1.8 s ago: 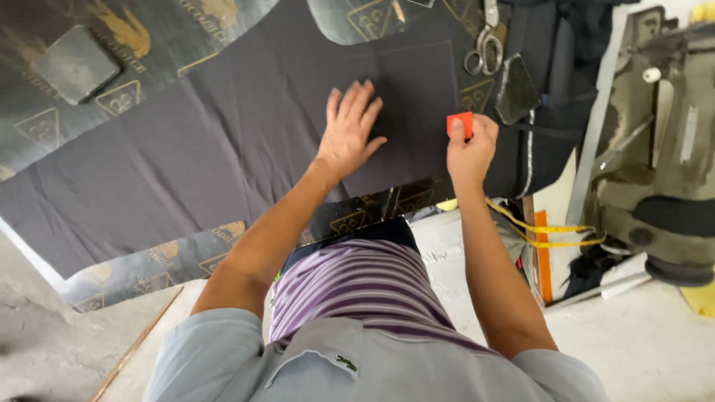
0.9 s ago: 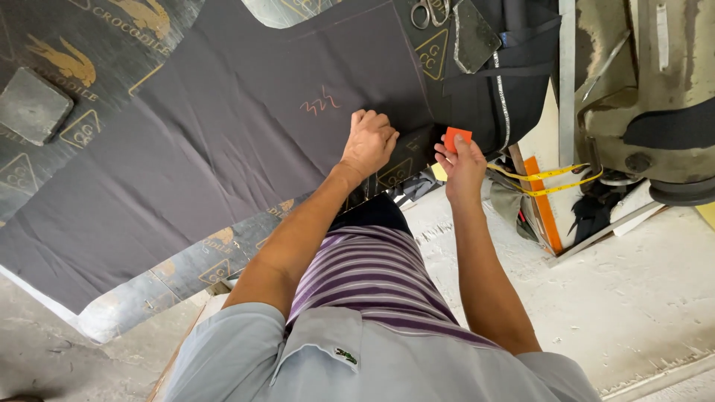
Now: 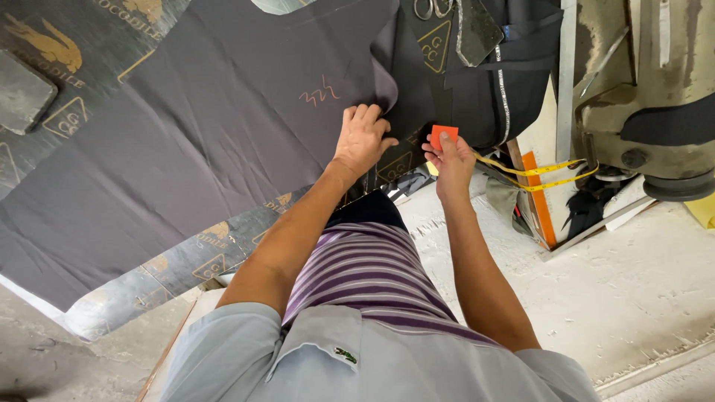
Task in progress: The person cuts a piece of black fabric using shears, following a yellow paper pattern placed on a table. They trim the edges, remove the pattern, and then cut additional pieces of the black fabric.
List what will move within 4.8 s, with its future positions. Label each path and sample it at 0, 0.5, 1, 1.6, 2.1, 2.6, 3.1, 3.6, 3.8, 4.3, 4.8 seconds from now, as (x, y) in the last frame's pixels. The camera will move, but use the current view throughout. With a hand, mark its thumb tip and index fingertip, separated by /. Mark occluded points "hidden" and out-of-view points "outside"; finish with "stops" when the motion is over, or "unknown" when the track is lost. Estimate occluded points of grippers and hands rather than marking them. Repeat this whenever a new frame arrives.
orange tailor's chalk: (444, 137) (444, 137) (428, 126) (306, 95) (315, 89) (327, 85) (517, 63) (511, 70) stops
dark gray trouser panel: (218, 128) (217, 126) (187, 144) (118, 164) (118, 164) (118, 164) (118, 164) (88, 202) (89, 214) (79, 247) (105, 200)
left hand: (395, 143)/(384, 132) (393, 132)/(384, 132) (316, 111)/(315, 113) (324, 127)/(306, 62) (322, 128)/(303, 59) (321, 128)/(303, 60) (140, 136)/(96, 157) (184, 125)/(177, 123) (319, 147)/(306, 135) (98, 247)/(108, 229) outside
right hand: (443, 132)/(437, 134) (443, 132)/(438, 134) (427, 122)/(423, 126) (305, 98)/(322, 106) (314, 90)/(330, 99) (328, 87)/(343, 97) (516, 62)/(511, 69) (389, 75)/(401, 63) (280, 85)/(297, 84) (411, 84)/(409, 12) (368, 106)/(373, 94)

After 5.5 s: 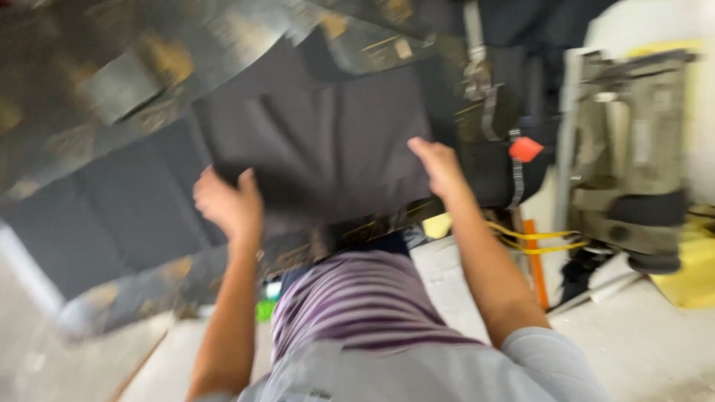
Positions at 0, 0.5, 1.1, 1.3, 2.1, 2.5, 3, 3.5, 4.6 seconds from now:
dark gray trouser panel: (313, 145) (376, 109) hidden hidden hidden hidden hidden hidden hidden
black trouser panel: (123, 207) (123, 207) (273, 149) (257, 158) (237, 191) (294, 173) (296, 169) (295, 163) (295, 159)
left hand: (248, 175)/(212, 165) (396, 152)/(385, 135) (254, 215)/(244, 212) (184, 239)/(177, 254) (115, 232)/(117, 245) (320, 233)/(313, 217) (221, 202)/(213, 205) (207, 203)/(201, 206) (358, 151)/(361, 129)
right hand: (403, 144)/(410, 150) (407, 131)/(397, 140) outside unknown

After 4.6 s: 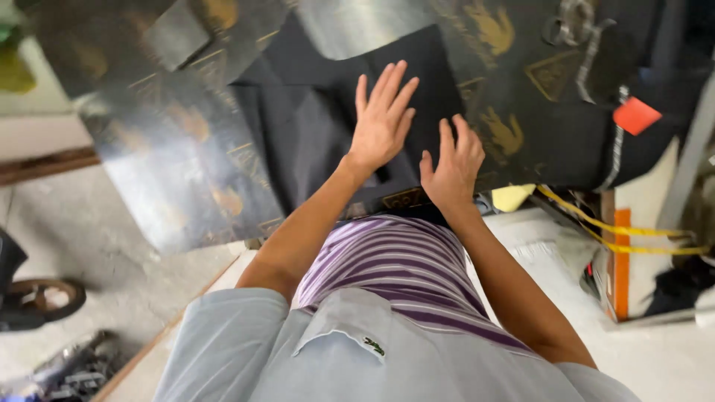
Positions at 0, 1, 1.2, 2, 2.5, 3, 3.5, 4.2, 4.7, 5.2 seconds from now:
orange tailor's chalk: (636, 116) (636, 116) (636, 116) (636, 116) (636, 116) (640, 113) outside hidden hidden hidden
black trouser panel: (335, 117) (338, 125) (333, 123) (413, 68) outside hidden hidden hidden outside outside
metal tailor's shears: (570, 20) (570, 20) (570, 20) (570, 20) (570, 20) (570, 20) (570, 20) (570, 20) outside outside
dark angular stone weight: (609, 65) (609, 65) (609, 65) (609, 65) (609, 65) (624, 73) (652, 82) hidden hidden hidden
left hand: (406, 111)/(412, 84) (256, 149)/(247, 153) (241, 149)/(242, 151) (403, 136)/(411, 124) (441, 117)/(443, 105) (623, 102)/(653, 40) (663, 103)/(712, 42) (695, 122)/outside (586, 2)/outside outside
right hand: (421, 157)/(436, 126) (453, 98)/(456, 111) (438, 116)/(439, 117) (470, 79)/(467, 88) outside (642, 125)/(673, 89) outside outside outside outside

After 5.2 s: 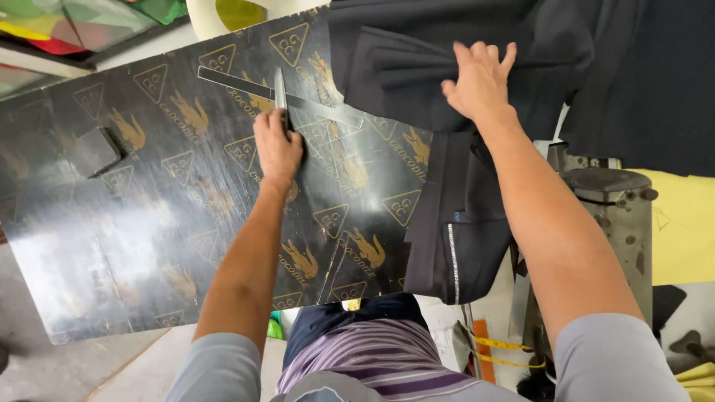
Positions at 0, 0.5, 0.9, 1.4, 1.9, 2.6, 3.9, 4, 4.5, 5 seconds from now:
metal tailor's shears: (281, 109) (270, 129) (270, 129) (270, 129) (270, 129) (315, 171) (369, 227) (366, 210) (346, 186) (326, 173)
metal ruler: (274, 95) (274, 95) (274, 95) (274, 95) (274, 95) (275, 99) (203, 138) stops
folded black fabric bundle: (430, 78) (294, 211) (149, 224) (133, 194) (77, 202) (54, 232) stops
large black fabric remnant: (475, 179) (475, 179) (475, 179) (475, 179) (475, 179) (475, 179) (406, 128) (402, 122) stops
left hand: (290, 133)/(283, 112) (269, 200)/(273, 182) (113, 220)/(111, 215) (102, 216)/(97, 216) (84, 233)/(63, 239) (294, 90)/(288, 64) (309, 156)/(285, 132) (308, 155)/(282, 132) stops
right hand: (444, 84)/(456, 47) (331, 208)/(331, 178) (364, 237)/(370, 220) (365, 273)/(374, 256) (355, 234)/(364, 217) (315, 198)/(317, 173) (381, 255)/(382, 242) (376, 237)/(377, 225) (354, 215)/(364, 217) (332, 197)/(345, 201)

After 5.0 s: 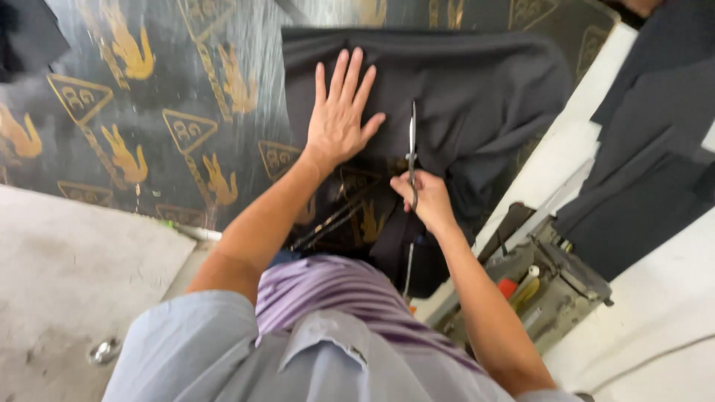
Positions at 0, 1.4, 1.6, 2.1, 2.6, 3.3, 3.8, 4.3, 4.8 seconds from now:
metal tailor's shears: (412, 159) (461, 119) (468, 124) stops
large black fabric remnant: (458, 112) (513, 172) (511, 198) (337, 344) stops
rectangular black fabric piece: hidden (307, 116) (293, 123) (272, 108) (231, 48) (169, 68) (79, 14) stops
rounded black fabric piece: hidden hidden hidden (314, 172) (301, 153) (293, 146) (288, 141) (327, 151) (280, 216)
left hand: (386, 115)/(375, 65) (339, 158)/(320, 115) (323, 200)/(313, 182) (157, 106)/(157, 108) (232, 135)/(219, 132) outside/(22, 223) (251, 91)/(236, 90) (245, 227)/(251, 222) (250, 219)/(252, 215)
right hand: (393, 178)/(400, 187) (436, 152)/(463, 140) (434, 171)/(464, 147) (287, 215)/(300, 204) (275, 208)/(291, 194) (79, 74)/(66, 22) (324, 200)/(316, 180) (290, 180)/(326, 145) (316, 211)/(306, 180)

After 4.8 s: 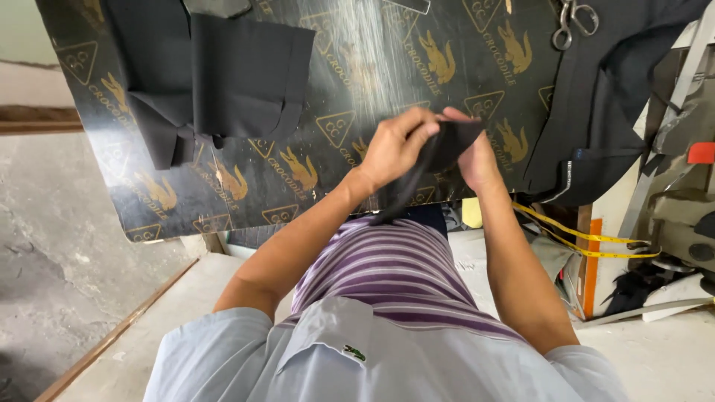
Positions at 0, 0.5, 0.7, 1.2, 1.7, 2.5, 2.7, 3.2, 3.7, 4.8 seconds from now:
rounded black fabric piece: (438, 154) (403, 130) (415, 133) (416, 120) stops
dark fabric scrap: hidden hidden hidden outside outside outside (597, 111) (400, 270) (402, 296) (375, 159)
left hand: (435, 128)/(434, 126) (373, 129)/(368, 113) (420, 118)/(426, 96) (438, 121)/(426, 87) (473, 97)/(464, 78) outside (600, 143)/(562, 127) (378, 265)/(371, 262) (425, 280)/(423, 265) (349, 113)/(337, 121)
right hand: (478, 113)/(451, 105) (440, 118)/(457, 88) (466, 114)/(473, 78) outside outside outside (602, 146)/(601, 113) (442, 247)/(430, 247) (433, 298)/(418, 268) (422, 176)/(418, 171)

